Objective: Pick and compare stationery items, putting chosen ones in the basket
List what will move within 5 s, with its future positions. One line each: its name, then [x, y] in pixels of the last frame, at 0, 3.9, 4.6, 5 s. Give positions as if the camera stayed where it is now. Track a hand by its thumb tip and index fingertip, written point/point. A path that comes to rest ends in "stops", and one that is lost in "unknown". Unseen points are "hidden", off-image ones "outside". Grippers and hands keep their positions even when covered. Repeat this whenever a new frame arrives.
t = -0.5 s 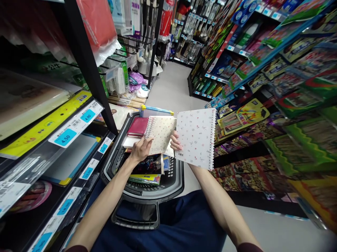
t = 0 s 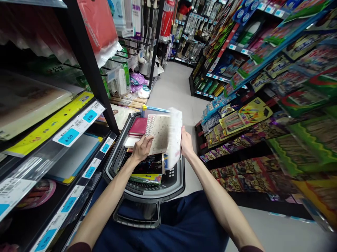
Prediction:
white patterned spiral notebook: [175, 137] [3, 119] outside outside
cream patterned spiral notebook: [158, 133] hidden [152, 141] [152, 141]
right hand: [182, 128]/[177, 135] [4, 100]/[15, 112] [31, 91]/[38, 101] [172, 143]/[172, 143]

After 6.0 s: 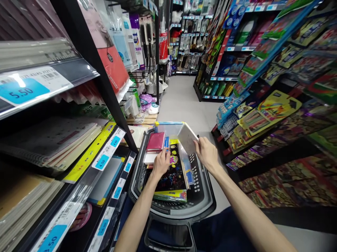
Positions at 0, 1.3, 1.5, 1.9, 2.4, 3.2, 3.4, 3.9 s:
cream patterned spiral notebook: [188, 139] [172, 144] [171, 144] [170, 141] [171, 139] [175, 136] [174, 136] [181, 139]
left hand: [169, 152]/[170, 149] [163, 150]/[162, 141] [163, 150]/[162, 142] [164, 150]/[158, 142] [164, 146]/[164, 141] [166, 140]/[164, 137] [165, 140]/[163, 137] [167, 141]/[166, 139]
right hand: [195, 142]/[197, 146] [185, 154]/[188, 153] [185, 154]/[188, 152] [183, 154]/[189, 153] [185, 149]/[190, 147] [187, 148]/[189, 149] [186, 149]/[188, 149] [188, 148]/[190, 148]

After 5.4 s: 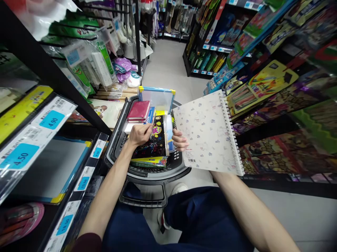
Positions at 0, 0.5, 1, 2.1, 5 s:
cream patterned spiral notebook: [208, 134] hidden hidden [153, 123] hidden
left hand: [151, 128]/[154, 128] [154, 129]/[156, 130] [146, 122]/[157, 127] [138, 116]/[139, 118] unknown

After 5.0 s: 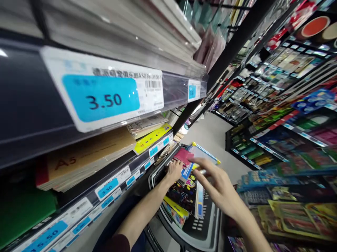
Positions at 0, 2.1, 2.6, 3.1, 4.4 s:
dark red plastic-wrapped notebook: [184, 156] [184, 156] [191, 162] [198, 159] [193, 158]
right hand: [194, 170]/[188, 160] [187, 165]/[188, 166] [197, 169]/[198, 170] [199, 169]/[204, 171] [190, 185]/[192, 173]

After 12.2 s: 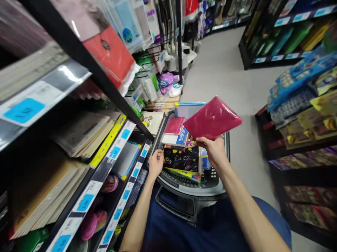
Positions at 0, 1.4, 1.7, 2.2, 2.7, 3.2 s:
dark red plastic-wrapped notebook: [212, 120] outside outside hidden hidden hidden
left hand: [163, 154]/[164, 154] outside unknown
right hand: [196, 137]/[200, 133] outside unknown

